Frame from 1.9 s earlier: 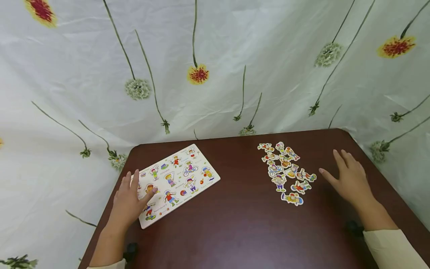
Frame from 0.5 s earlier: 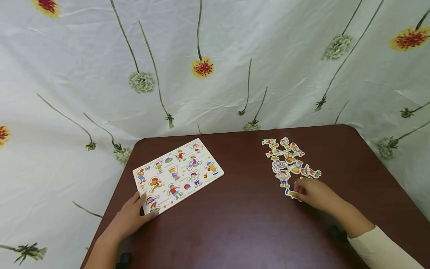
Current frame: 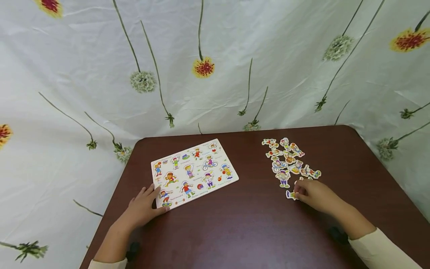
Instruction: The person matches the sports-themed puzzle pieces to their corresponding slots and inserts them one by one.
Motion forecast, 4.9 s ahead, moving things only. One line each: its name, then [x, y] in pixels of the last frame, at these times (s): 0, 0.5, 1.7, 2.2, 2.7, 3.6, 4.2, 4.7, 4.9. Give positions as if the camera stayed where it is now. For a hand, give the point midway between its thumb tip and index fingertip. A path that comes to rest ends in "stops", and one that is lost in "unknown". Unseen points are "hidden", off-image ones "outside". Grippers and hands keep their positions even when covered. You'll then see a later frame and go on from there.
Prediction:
white sports puzzle board: [194, 173] [214, 166] [231, 161] stops
yellow-shirted blue-capped player puzzle piece: [295, 194] [295, 192] [264, 172] stops
left hand: [157, 197] [175, 184] [192, 174] unknown
right hand: [286, 195] [286, 191] [254, 171] [254, 171] [255, 168] [289, 172] [294, 183] stops

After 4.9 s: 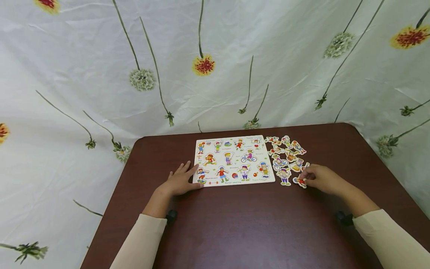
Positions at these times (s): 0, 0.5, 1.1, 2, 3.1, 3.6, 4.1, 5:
red-shirted roller skater puzzle piece: [302, 181] [288, 176] [260, 171] [224, 173] stops
right hand: [292, 181] [279, 176] [252, 173] [216, 172] [213, 175] [215, 172] [231, 164] [271, 165]

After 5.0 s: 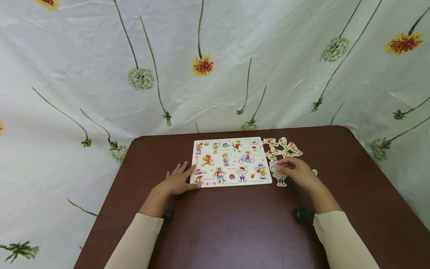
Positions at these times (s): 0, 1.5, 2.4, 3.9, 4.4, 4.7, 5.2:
purple-trousered athlete puzzle piece: [280, 178] [280, 178] [269, 172] [242, 174] stops
right hand: [268, 166] [270, 177] [258, 171] [232, 174] [232, 174] [232, 175] [234, 170]

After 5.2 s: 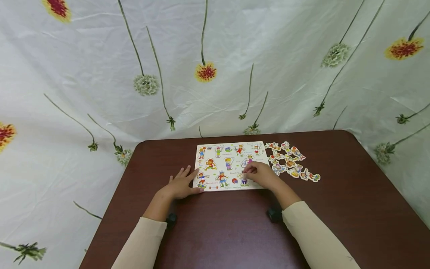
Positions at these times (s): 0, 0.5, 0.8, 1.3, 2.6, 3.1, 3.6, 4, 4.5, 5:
cyclist puzzle piece: [280, 169] [280, 169] [280, 169] [278, 169] [278, 168] [272, 166] [258, 164] [249, 160] stops
right hand: [236, 173] [252, 164] [262, 162] [268, 165] [268, 166] [263, 164] [250, 162] [242, 159] [239, 161] [240, 162]

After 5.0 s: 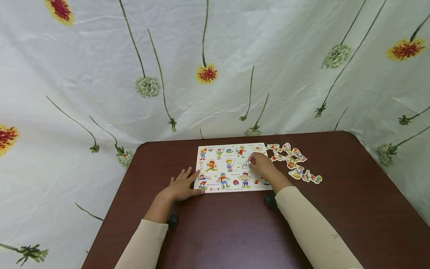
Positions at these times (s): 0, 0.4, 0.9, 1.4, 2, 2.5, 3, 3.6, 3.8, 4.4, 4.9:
blond golfer puzzle piece: [296, 173] [296, 173] [296, 173] [296, 173] [296, 173] [296, 173] [295, 173] [291, 168] [287, 166] [272, 164] [252, 164]
right hand: [241, 163] [243, 160] [253, 156] [269, 157] [286, 165] [287, 172] [287, 172] [282, 169] [278, 168] [264, 167] [244, 166]

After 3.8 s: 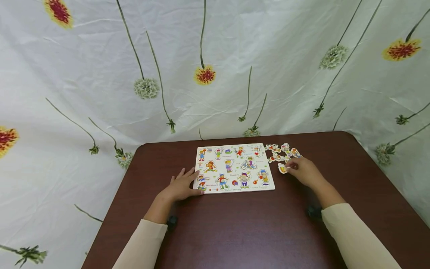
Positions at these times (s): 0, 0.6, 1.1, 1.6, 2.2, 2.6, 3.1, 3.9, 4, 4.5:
blond golfer puzzle piece: [286, 167] [270, 165] [251, 164] [233, 164] stops
right hand: [277, 168] [262, 167] [242, 166] [225, 165] [222, 166] [223, 167] [223, 162] [243, 155] [246, 155] [269, 157]

